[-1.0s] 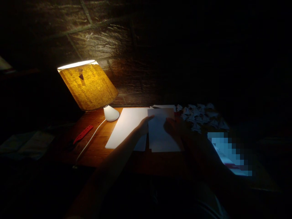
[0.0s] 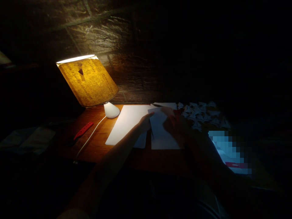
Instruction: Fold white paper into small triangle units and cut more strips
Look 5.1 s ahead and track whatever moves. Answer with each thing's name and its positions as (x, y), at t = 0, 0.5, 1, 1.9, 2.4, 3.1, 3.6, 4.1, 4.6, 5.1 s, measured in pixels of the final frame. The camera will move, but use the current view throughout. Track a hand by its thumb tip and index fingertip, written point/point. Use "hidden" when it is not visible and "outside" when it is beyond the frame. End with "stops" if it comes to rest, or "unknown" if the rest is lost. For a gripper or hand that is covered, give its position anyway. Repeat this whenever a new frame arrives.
white paper square: (160, 122) (157, 120) (157, 121) (160, 120) (160, 122) (160, 123) (162, 125) (166, 126) (166, 123) (164, 123)
left hand: (155, 112)/(158, 113) (152, 110)/(159, 110) (158, 116)/(159, 113) (157, 113)/(156, 113) (157, 116)/(157, 114) (150, 115)/(151, 115) (158, 129)/(161, 122) stops
right hand: (168, 116)/(167, 117) (164, 122)/(164, 119) (163, 118)/(163, 117) (164, 120)/(164, 116) (165, 119)/(163, 115) (164, 119)/(163, 115) (164, 120)/(164, 118) (179, 111)/(176, 114) (182, 111)/(180, 114) (167, 119)/(166, 118)

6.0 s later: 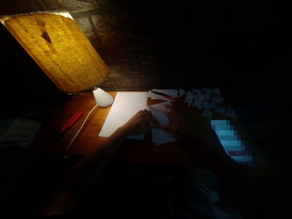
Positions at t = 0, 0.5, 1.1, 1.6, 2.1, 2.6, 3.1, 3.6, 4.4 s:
left hand: (152, 127)/(156, 124) (154, 128)/(157, 121) (153, 126)/(150, 116) (154, 127)/(151, 110) (154, 127)/(153, 110) (153, 126)/(153, 111) stops
right hand: (159, 127)/(161, 107) (168, 115)/(170, 106) (160, 126)/(160, 120) (156, 131)/(155, 119) (154, 138)/(154, 120) (154, 138)/(153, 122) (154, 138)/(154, 124) (154, 136)/(153, 126) (154, 135)/(153, 127)

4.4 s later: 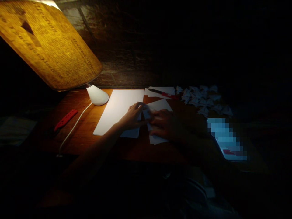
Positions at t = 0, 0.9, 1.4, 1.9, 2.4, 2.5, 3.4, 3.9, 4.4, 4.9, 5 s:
white paper square: (152, 114) (152, 114) (153, 114) (154, 115) (159, 120) stops
left hand: (149, 121)/(148, 110) (147, 121)/(148, 110) (147, 122)/(149, 117) (149, 125)/(153, 123) (149, 125)/(157, 124) (150, 125)/(157, 125) (151, 125)/(158, 125) (150, 126)/(160, 125) (157, 141)/(161, 125) stops
right hand: (150, 134)/(149, 125) (151, 133)/(149, 125) (150, 134)/(148, 122) (157, 131)/(155, 124) (161, 143)/(162, 122) (165, 141)/(166, 122) (174, 137)/(177, 123) (173, 138)/(177, 123) (176, 133)/(177, 128) (177, 128)/(178, 127) (177, 129)/(177, 126)

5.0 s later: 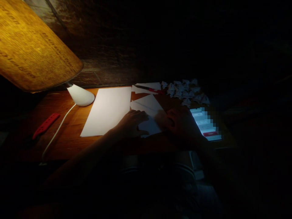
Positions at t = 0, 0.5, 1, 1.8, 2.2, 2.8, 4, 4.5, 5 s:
left hand: (148, 134)/(149, 121) (149, 132)/(152, 119) (151, 134)/(157, 118) (150, 134)/(156, 118) (150, 134)/(157, 118) (150, 135)/(158, 117) (148, 127)/(154, 120) (149, 129)/(150, 117) (145, 121)/(151, 110)
right hand: (164, 121)/(165, 119) (162, 130)/(159, 117) (160, 132)/(156, 116) (158, 128)/(154, 112) (167, 124)/(165, 117) (167, 126)/(165, 119) (161, 121)/(152, 116) (156, 116)/(153, 115) (153, 112)/(150, 109)

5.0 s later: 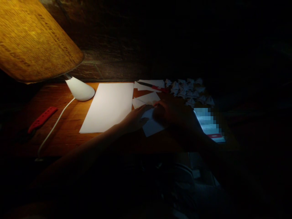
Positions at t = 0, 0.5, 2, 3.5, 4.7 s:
left hand: (147, 119)/(154, 108) (146, 119)/(156, 121) (146, 119)/(156, 120) (140, 121)/(147, 124) (143, 124)/(152, 122)
right hand: (156, 111)/(153, 107) (158, 111)/(156, 105) (166, 116)/(156, 102) (157, 118)/(156, 105) (154, 119)/(156, 103)

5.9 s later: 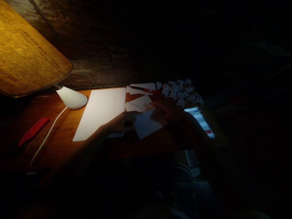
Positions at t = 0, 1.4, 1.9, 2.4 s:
white paper square: (143, 111) (138, 98) (145, 93) (143, 110)
left hand: (137, 128)/(129, 129) (129, 95)/(131, 95) (132, 103)/(136, 98) (135, 101)/(134, 101)
right hand: (157, 119)/(149, 105) (146, 92)/(149, 87) (153, 87)/(154, 90) (147, 91)/(149, 93)

